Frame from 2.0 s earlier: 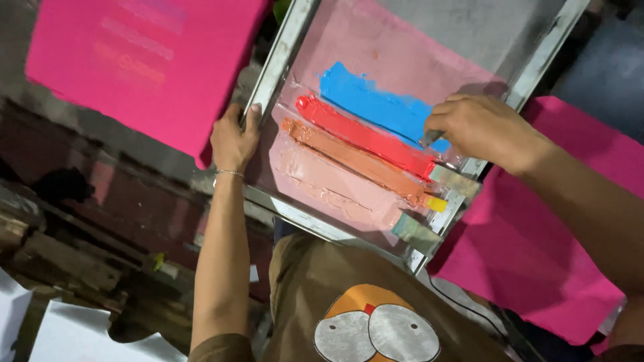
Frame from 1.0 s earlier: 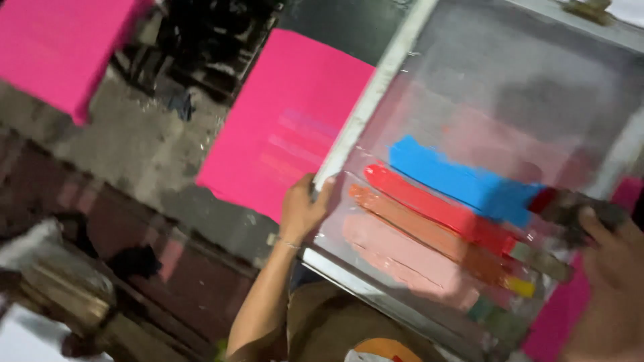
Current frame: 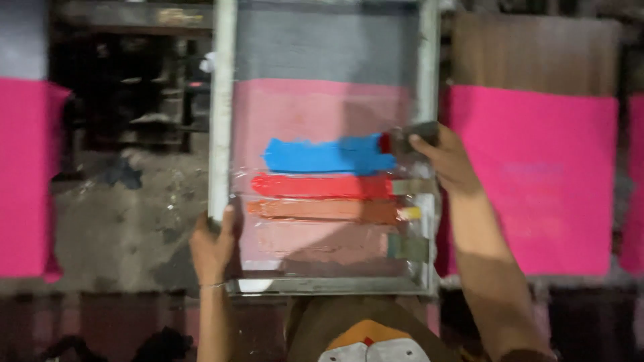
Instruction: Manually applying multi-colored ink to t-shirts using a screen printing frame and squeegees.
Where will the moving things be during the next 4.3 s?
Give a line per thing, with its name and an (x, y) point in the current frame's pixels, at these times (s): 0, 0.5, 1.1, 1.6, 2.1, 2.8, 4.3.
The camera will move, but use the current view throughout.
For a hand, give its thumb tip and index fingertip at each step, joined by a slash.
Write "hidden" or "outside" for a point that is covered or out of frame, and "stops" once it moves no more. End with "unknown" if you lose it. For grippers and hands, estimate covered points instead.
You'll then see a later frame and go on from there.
metal screen printing frame: (324, 136) (326, 139) (303, 159) (299, 155) (313, 150) (326, 150) (308, 148)
wide squeegee with red blade: (408, 139) (396, 131) (292, 182) (276, 178) (310, 175) (352, 175) (401, 148)
narrow beige wooden squeegee: (413, 187) (413, 187) (413, 187) (413, 187) (413, 187) (413, 187) (396, 187)
left hand: (230, 206)/(211, 216) (220, 206)/(223, 215) (207, 215)/(211, 226) (201, 215)/(209, 225) (203, 212)/(209, 227) (206, 211)/(211, 224) (200, 202)/(205, 213)
right hand: (409, 139)/(413, 130) (395, 130)/(415, 102) (287, 188)/(289, 183) (278, 171)/(275, 181) (314, 163)/(310, 180) (356, 165)/(361, 170) (382, 192)/(399, 188)

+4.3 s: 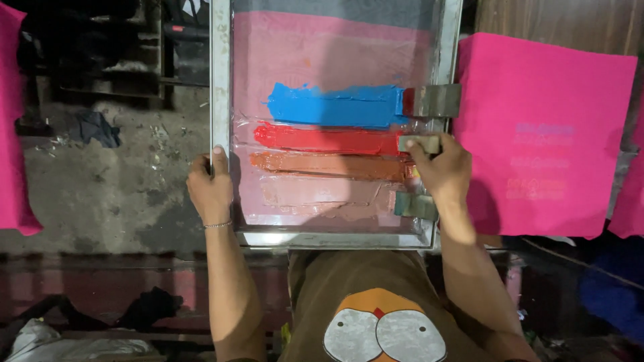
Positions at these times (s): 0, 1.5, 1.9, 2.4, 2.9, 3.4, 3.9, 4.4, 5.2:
metal screen printing frame: (334, 96) (306, 115) (309, 113) (314, 113) (325, 110) (333, 103) (338, 94) (337, 95) (329, 100)
narrow beige wooden squeegee: (419, 145) (294, 148) (292, 146) (308, 151) (347, 150) (384, 147) (415, 132) (432, 141) (426, 146)
left hand: (217, 150)/(220, 163) (211, 163)/(215, 178) (212, 161)/(216, 177) (213, 160)/(215, 173) (214, 157)/(216, 173) (216, 155)/(215, 169) (216, 151)/(215, 162) stops
right hand: (411, 147)/(429, 144) (294, 151)/(282, 157) (289, 149)/(279, 154) (317, 143)/(306, 156) (358, 149)/(347, 153) (402, 140)/(381, 153) (410, 141)/(414, 127) (429, 146)/(458, 132) (398, 176)/(407, 170)

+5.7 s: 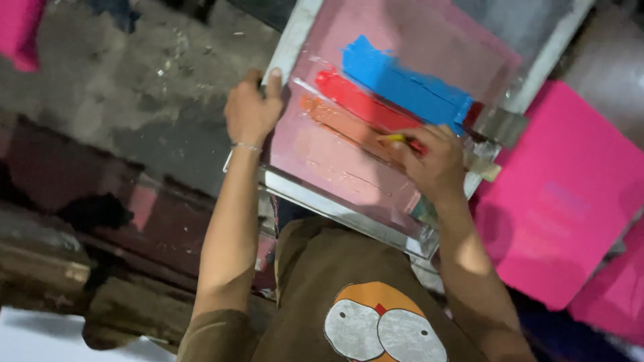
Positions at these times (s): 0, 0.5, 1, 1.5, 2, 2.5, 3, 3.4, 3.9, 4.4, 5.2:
metal screen printing frame: (418, 80) (391, 84) (390, 88) (399, 85) (401, 86) (396, 85) (402, 83) (412, 75) (417, 65) (410, 76) (389, 67)
small yellow squeegee: (394, 138) (333, 130) (345, 140) (357, 150) (372, 152) (385, 153) (397, 154) (423, 159) (453, 183) (443, 183) (443, 183)
squeegee with teal blade: (424, 210) (424, 210) (424, 210) (424, 210) (424, 210) (424, 210) (424, 210) (424, 210) (424, 210) (426, 213) (329, 138)
left hand: (276, 72)/(265, 83) (264, 77)/(256, 99) (261, 79)/(253, 98) (265, 78)/(256, 99) (267, 76)/(256, 96) (265, 78)/(256, 96) (266, 73)/(255, 97) (275, 70)/(260, 83) (282, 61)/(272, 75) (274, 64)/(264, 76) (263, 61)/(260, 79)
right hand: (395, 144)/(396, 135) (335, 124)/(334, 137) (339, 116)/(328, 133) (366, 141)/(368, 158) (420, 168)/(410, 175) (337, 118)/(336, 132) (415, 159)/(407, 163) (435, 166)/(436, 159) (458, 184)/(473, 180) (433, 214)/(456, 215) (320, 151)/(309, 152)

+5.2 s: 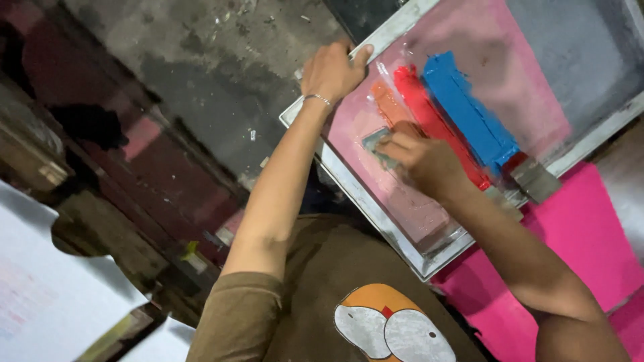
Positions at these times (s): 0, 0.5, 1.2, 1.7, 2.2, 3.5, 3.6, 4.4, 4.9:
metal screen printing frame: (478, 101) (475, 105) (478, 120) (480, 116) (478, 122) (479, 133) (480, 129) (469, 134) (459, 129)
squeegee with teal blade: (380, 144) (381, 155) (427, 214) (436, 255) (436, 251) (439, 241) (439, 239) (389, 166) (371, 165)
left hand: (366, 47)/(349, 63) (368, 51)/(350, 63) (371, 51)/(349, 66) (368, 57)/(353, 66) (362, 72)/(355, 71) (390, 91)/(372, 85) (386, 93)/(369, 88) (376, 86)/(360, 88) (377, 84)/(358, 81)
right hand: (386, 149)/(374, 147) (402, 154)/(382, 155) (458, 226)/(432, 213) (446, 252)/(456, 252) (440, 258)/(444, 255) (448, 243)/(450, 241) (445, 243)/(447, 242) (409, 176)/(391, 163) (373, 163)/(372, 162)

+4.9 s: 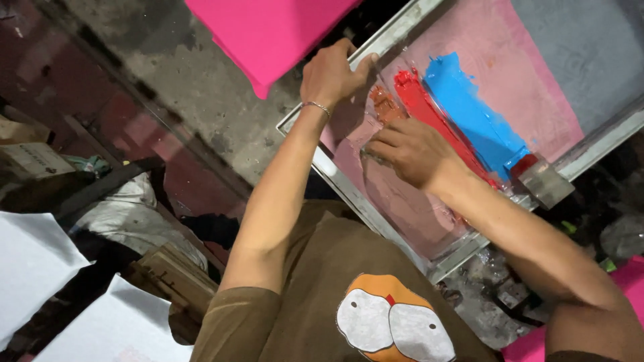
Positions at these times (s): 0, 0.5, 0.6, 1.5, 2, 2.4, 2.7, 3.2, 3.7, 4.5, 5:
metal screen printing frame: (478, 106) (474, 112) (476, 111) (474, 118) (485, 105) (488, 114) (478, 120) (475, 106) (473, 108) stops
small yellow squeegee: (487, 226) (487, 226) (487, 226) (487, 226) (483, 222) (476, 223) (442, 164) (433, 165) (425, 165) (397, 128) (424, 158)
squeegee with teal blade: (370, 154) (405, 183) (412, 188) (460, 250) stops
left hand: (374, 56)/(352, 56) (371, 54)/(349, 59) (370, 54)/(348, 60) (361, 54)/(349, 56) (376, 57)/(360, 65) (365, 61)/(348, 62) (368, 73)/(352, 71) (377, 64)/(354, 68) (373, 61)/(351, 63) stops
right hand: (372, 152)/(371, 151) (427, 182)/(405, 181) (432, 193)/(411, 189) (456, 249)/(480, 251) (490, 231)/(498, 242) (476, 224)/(486, 234) (442, 170)/(459, 158) (405, 128)/(406, 130) (435, 169)/(437, 173) (411, 127)/(404, 130) (444, 169)/(431, 168)

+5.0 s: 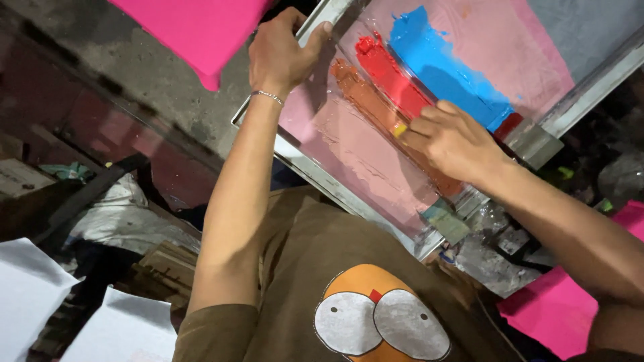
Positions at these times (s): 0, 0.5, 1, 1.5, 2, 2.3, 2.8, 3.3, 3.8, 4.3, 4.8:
metal screen printing frame: (443, 70) (456, 80) (466, 68) (466, 67) (471, 74) (455, 59) (449, 63) (455, 74) (462, 69) (467, 70) (456, 70)
narrow beige wooden squeegee: (505, 177) (505, 177) (505, 177) (508, 173) (422, 86) (396, 90) (389, 81) (447, 131) (477, 129) (447, 98) (398, 86)
small yellow squeegee: (399, 129) (458, 174) (472, 194) stops
left hand: (327, 24)/(304, 35) (331, 22)/(311, 33) (335, 24)/(319, 30) (331, 26)/(315, 31) (330, 39)/(312, 39) (331, 37)/(315, 40) (332, 29)/(309, 29) (332, 21)/(304, 40) (337, 24)/(309, 33) (329, 32)/(312, 34) (336, 29)/(312, 44)
right hand: (421, 139)/(407, 140) (468, 178)/(463, 170) (483, 199)/(493, 199) (502, 170)/(525, 175) (420, 98)/(415, 79) (400, 106)/(390, 93) (424, 85)/(390, 87) (489, 139)/(442, 135) (481, 140)/(469, 123) (446, 111)/(437, 94) (435, 93)/(396, 87)

